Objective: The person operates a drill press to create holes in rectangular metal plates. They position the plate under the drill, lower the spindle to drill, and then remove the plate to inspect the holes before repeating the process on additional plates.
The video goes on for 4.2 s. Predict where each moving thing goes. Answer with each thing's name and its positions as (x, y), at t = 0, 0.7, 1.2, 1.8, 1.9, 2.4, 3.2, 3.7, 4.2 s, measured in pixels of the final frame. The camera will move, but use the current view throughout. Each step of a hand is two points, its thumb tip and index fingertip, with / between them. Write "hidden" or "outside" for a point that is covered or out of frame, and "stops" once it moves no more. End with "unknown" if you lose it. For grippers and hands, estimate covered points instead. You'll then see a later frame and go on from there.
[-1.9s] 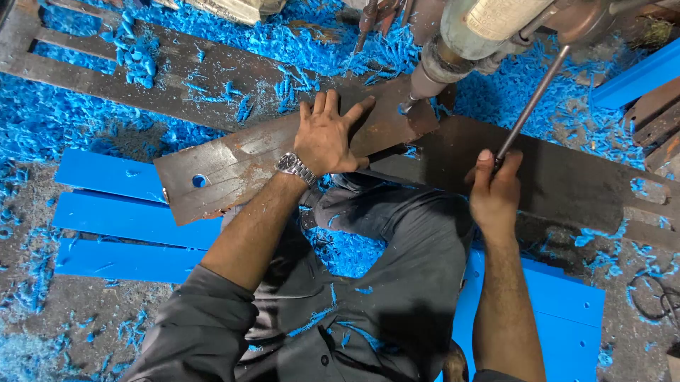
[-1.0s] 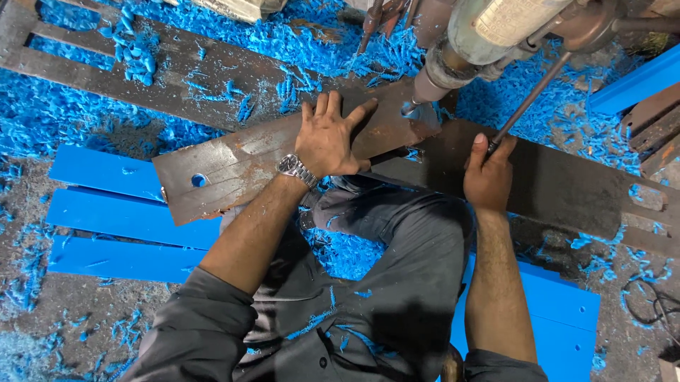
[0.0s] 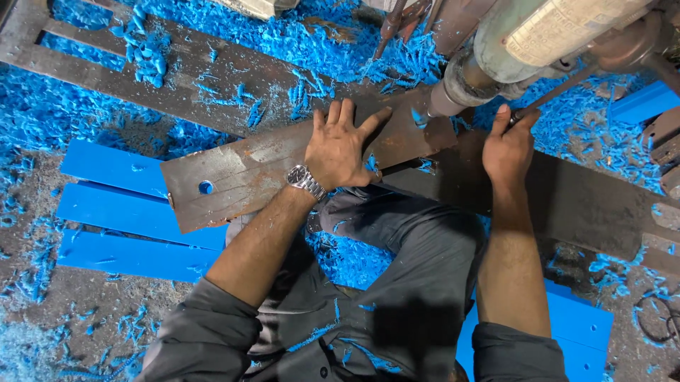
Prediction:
drill press feed handle: (555, 91) (577, 72) (607, 72) (611, 63) (607, 60) (598, 98) (596, 96) (592, 97) (585, 96)
right hand: (503, 107)/(530, 104) (502, 78)/(514, 62) (513, 58)/(529, 35) (525, 62)/(545, 37) (526, 80)/(533, 87) (568, 97)/(558, 125) (568, 106)/(556, 137) (566, 101)/(554, 129) (567, 102)/(552, 117)

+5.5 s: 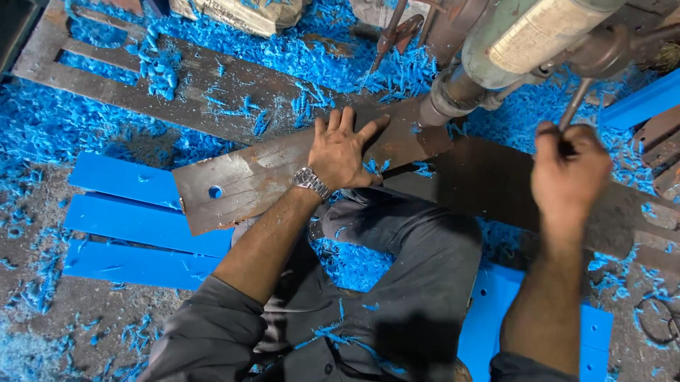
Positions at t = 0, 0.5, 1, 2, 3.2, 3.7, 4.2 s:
rusty metal plate with two holes: (306, 164) (305, 168) (304, 172) (331, 279) (359, 302) (356, 327) (363, 329)
drill press feed handle: (575, 104) (589, 84) (597, 73) (535, 128) stops
left hand: (377, 184)/(385, 117) (373, 184)/(385, 118) (371, 190)/(382, 123) (376, 335)/(426, 287) (298, 346)/(328, 282) (276, 378)/(324, 304) (273, 379)/(308, 308)

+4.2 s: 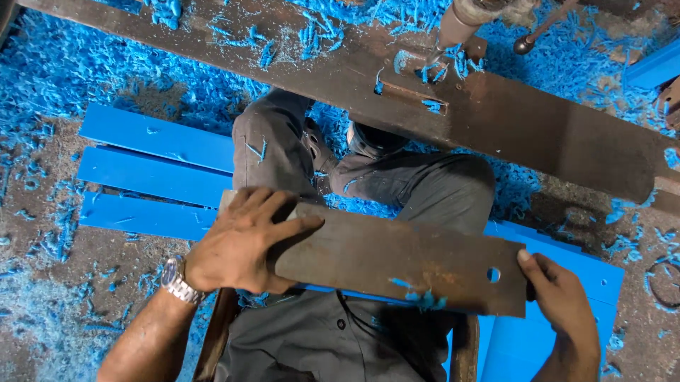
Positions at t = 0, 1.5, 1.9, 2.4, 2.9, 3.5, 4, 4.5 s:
rusty metal plate with two holes: (372, 256) (364, 189) (369, 182) (387, 187) (370, 185) (356, 175) (338, 196) (278, 171)
stack of blue plastic strips: (356, 295) (370, 274) (370, 262) (542, 336) (568, 321) (525, 306) stops
stack of blue plastic strips: (157, 218) (157, 218) (157, 218) (157, 218) (157, 218) (157, 218) (157, 218) (135, 221)
left hand: (286, 287)/(319, 220) (356, 204)/(357, 189) (381, 221)/(388, 199) (362, 210)/(374, 186) (389, 244)/(397, 224) (365, 239)/(372, 221) (218, 211)/(213, 210) (230, 218)/(193, 226)
right hand: (519, 256)/(513, 271) (368, 287)/(379, 252) (357, 285)/(374, 229) (450, 334)/(483, 268) (512, 320)/(563, 319) (532, 292)/(567, 295) (298, 202)/(293, 177) (243, 191)/(244, 164)

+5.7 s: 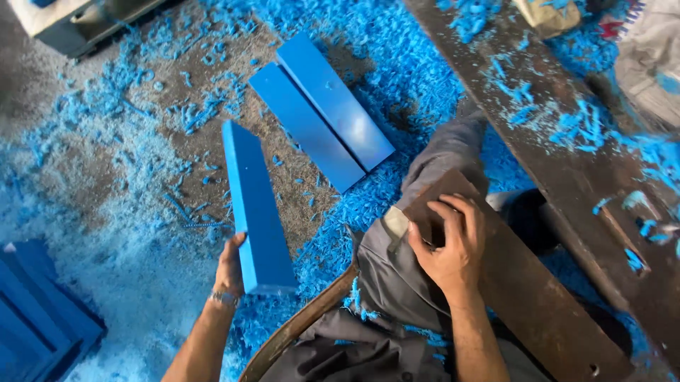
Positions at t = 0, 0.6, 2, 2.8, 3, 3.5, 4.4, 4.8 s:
rusty metal plate with two holes: (515, 284) (517, 298) (518, 292) (469, 340) (470, 336) (464, 333) (453, 319) (493, 219)
stack of blue plastic strips: (257, 207) (516, 204) (463, 341) hidden hidden hidden hidden hidden
left hand: (241, 232)/(260, 230) (391, 282)/(435, 204) (430, 192)/(425, 175) (377, 246)/(377, 222) (377, 238)/(380, 220) (376, 236)/(383, 214) (431, 357)/(517, 351) (462, 257)/(544, 227)
right hand: (414, 222)/(432, 204) (573, 359)/(604, 364) outside outside outside outside outside (612, 316)/(616, 309)

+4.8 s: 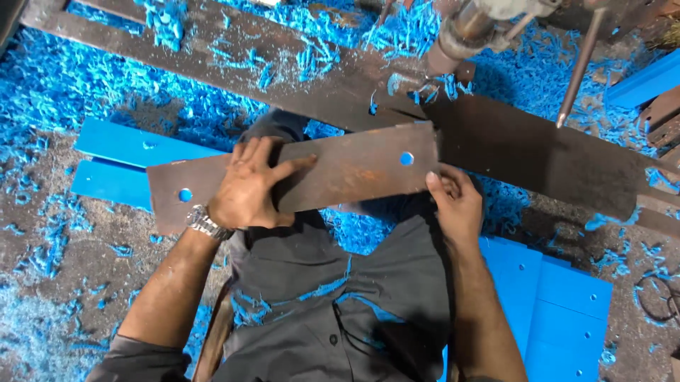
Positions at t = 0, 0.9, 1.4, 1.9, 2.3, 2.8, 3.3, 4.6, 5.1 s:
rusty metal plate with two holes: (297, 176) (283, 164) (304, 148) (331, 117) (332, 118) (331, 121) (326, 123) stops
drill press feed handle: (580, 69) (597, 23) (611, 32) (631, 45) (600, 67) (585, 73) (583, 70) (567, 70) (565, 69)
left hand: (289, 221)/(313, 159) (290, 203)/(301, 140) (313, 188)/(329, 123) (341, 158)/(350, 93) (340, 160)/(350, 94) (354, 158)/(358, 82) (391, 142)/(399, 69) stops
right hand: (433, 179)/(439, 170) (520, 35)/(535, 28) unknown

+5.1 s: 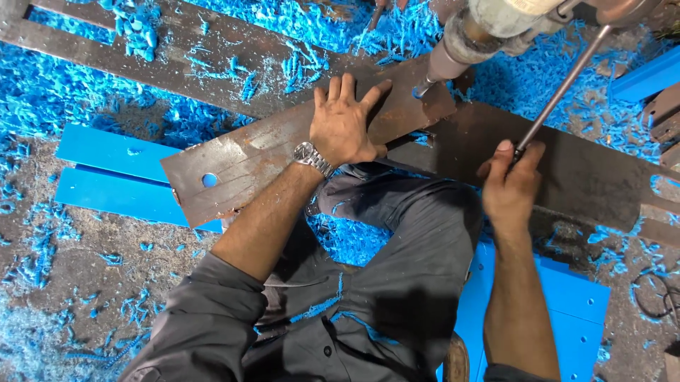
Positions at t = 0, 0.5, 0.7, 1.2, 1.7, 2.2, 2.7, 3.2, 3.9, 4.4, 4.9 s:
drill press feed handle: (563, 88) (557, 83) (556, 86) (557, 74) (553, 64) (557, 52) (570, 35) (612, 39) (618, 42) (609, 34) (613, 43)
right hand: (501, 142)/(513, 148) (499, 134)/(514, 137) (497, 128)/(515, 128) (497, 114)/(519, 111) (498, 96)/(520, 96) (505, 67)/(533, 64) (510, 48)/(525, 26) (527, 13)/(528, 20) (598, 52)/(581, 80) (599, 41)/(580, 88) (600, 53)/(575, 89)

